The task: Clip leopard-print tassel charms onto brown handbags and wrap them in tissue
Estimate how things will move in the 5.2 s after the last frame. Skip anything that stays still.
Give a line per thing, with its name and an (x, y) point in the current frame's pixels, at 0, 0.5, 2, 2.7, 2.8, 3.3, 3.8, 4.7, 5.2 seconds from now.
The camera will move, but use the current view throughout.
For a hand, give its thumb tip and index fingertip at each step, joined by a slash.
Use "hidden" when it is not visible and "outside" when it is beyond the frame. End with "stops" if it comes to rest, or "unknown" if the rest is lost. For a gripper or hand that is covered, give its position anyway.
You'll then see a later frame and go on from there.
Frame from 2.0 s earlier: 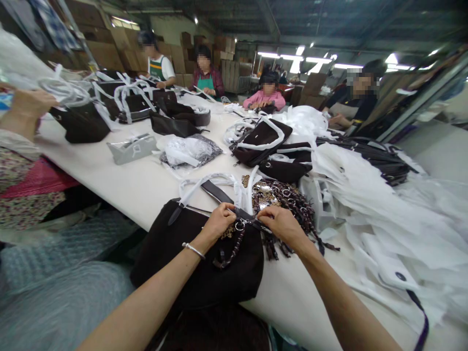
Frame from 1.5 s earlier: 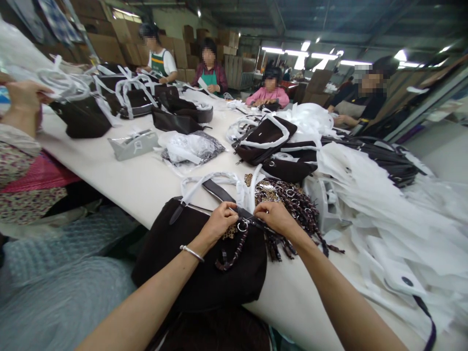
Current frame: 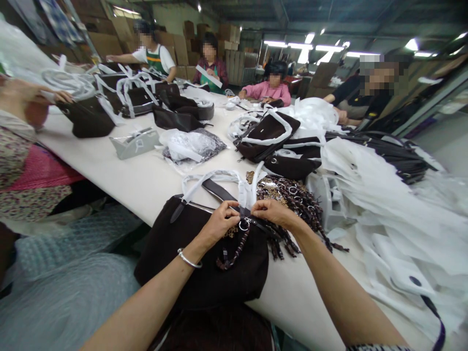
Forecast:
left hand: (242, 218)/(240, 206) (242, 218)/(239, 205) (241, 227)/(236, 229) (237, 231)/(236, 228) (235, 230)/(234, 229) (234, 223)/(235, 226) (234, 223)/(234, 228) (235, 233)/(235, 226) (230, 232)/(234, 230)
right hand: (253, 215)/(252, 216) (254, 214)/(253, 215) (247, 222)/(245, 223) (247, 222)/(245, 224) (247, 222)/(244, 224) (247, 222)/(244, 224) (266, 216)/(273, 220) (244, 224)/(243, 226) (242, 221)/(238, 224)

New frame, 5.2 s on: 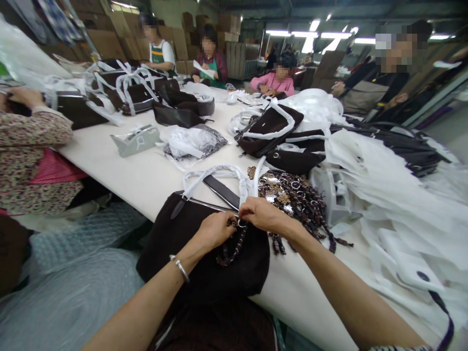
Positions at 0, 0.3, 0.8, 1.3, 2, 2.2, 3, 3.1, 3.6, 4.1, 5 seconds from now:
left hand: (232, 228)/(235, 226) (233, 227)/(236, 227) (233, 226)/(237, 226) (236, 227)/(239, 217) (242, 224)/(246, 221) (244, 226)/(247, 227) (246, 232)/(247, 234) (246, 231)/(248, 233) (237, 227)/(245, 220) (236, 227)/(242, 224) (239, 228)/(242, 219)

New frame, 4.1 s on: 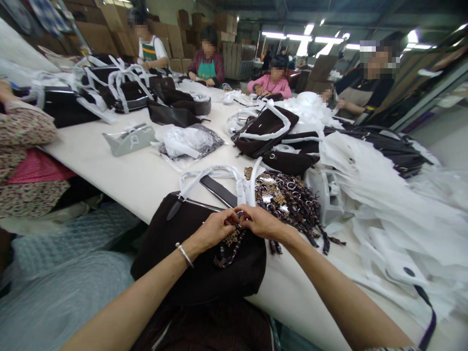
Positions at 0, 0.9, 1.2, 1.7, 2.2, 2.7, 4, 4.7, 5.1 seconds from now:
left hand: (234, 228)/(239, 225) (236, 228)/(239, 220) (236, 230)/(238, 218) (229, 221)/(241, 209) stops
right hand: (243, 224)/(232, 214) (245, 223)/(237, 214) (243, 223)/(238, 222) (243, 220)/(236, 223) (238, 221)/(234, 220) (240, 232)/(236, 226) (244, 225)/(243, 221) (239, 227)/(236, 221) (243, 223)/(235, 221)

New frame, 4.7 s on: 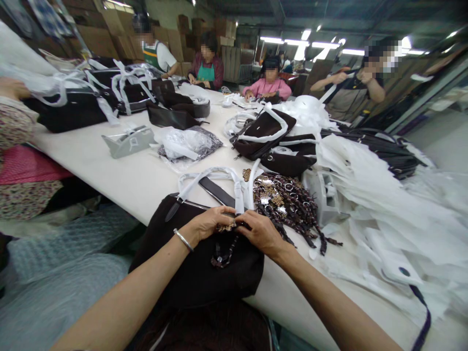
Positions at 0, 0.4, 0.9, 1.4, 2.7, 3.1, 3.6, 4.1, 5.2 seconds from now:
leopard-print charm with braided cord: (226, 241) (226, 241) (227, 242) (227, 242) (229, 231) (225, 230) (224, 230) (226, 231) (222, 243)
left hand: (236, 223)/(237, 213) (235, 224)/(237, 213) (236, 227)/(239, 221) (235, 229)/(237, 222) (232, 235)/(232, 228) (233, 236)/(233, 226) (232, 237)/(234, 225) (233, 237)/(234, 226) (234, 229)/(232, 230)
right hand: (238, 228)/(234, 222) (242, 223)/(233, 222) (241, 228)/(237, 224) (249, 217)/(247, 205) (253, 229)/(256, 232) (241, 232)/(244, 229) (244, 232)/(243, 235) (241, 230)/(241, 235) (238, 232)/(237, 235)

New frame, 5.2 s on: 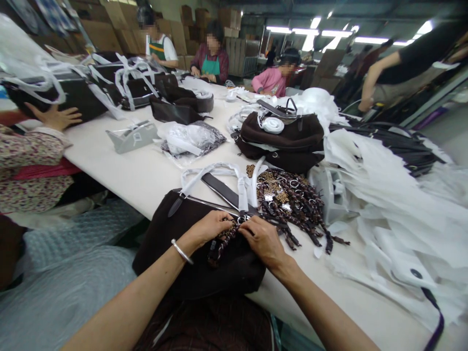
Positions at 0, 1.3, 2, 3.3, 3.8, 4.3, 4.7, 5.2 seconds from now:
leopard-print charm with braided cord: (224, 239) (234, 228) (237, 232) hidden (234, 229) (237, 230) (236, 232) (234, 238)
left hand: (236, 226)/(235, 226) (237, 215)/(233, 220) (254, 208)/(246, 202) (243, 216)/(240, 215) (238, 211)/(236, 220) (239, 218)/(238, 225) stops
right hand: (241, 229)/(240, 231) (237, 230)/(239, 223) (246, 221)/(243, 216) unknown

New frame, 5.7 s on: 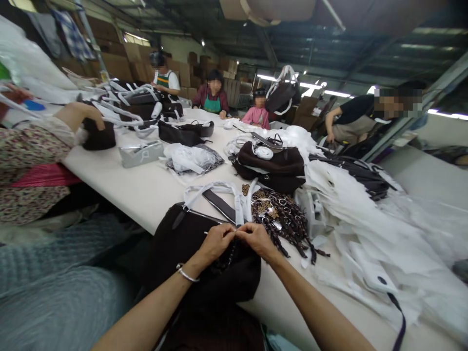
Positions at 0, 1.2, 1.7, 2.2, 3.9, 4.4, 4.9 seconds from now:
leopard-print charm with braided cord: (231, 251) (228, 256) (236, 257) (229, 260) (225, 237) (219, 233) (216, 225)
white tissue sheet: hidden hidden hidden hidden outside (350, 315) (195, 294)
left hand: (235, 232)/(236, 240) (224, 252)/(228, 249) (236, 256)/(231, 263) (236, 256)/(232, 262) (232, 234)/(226, 238) (231, 228)/(225, 230) (227, 226)/(222, 226)
right hand: (236, 232)/(237, 234) (236, 257)/(238, 252) (220, 284)/(223, 268) (226, 284)/(228, 281) (432, 253)/(421, 255) unknown

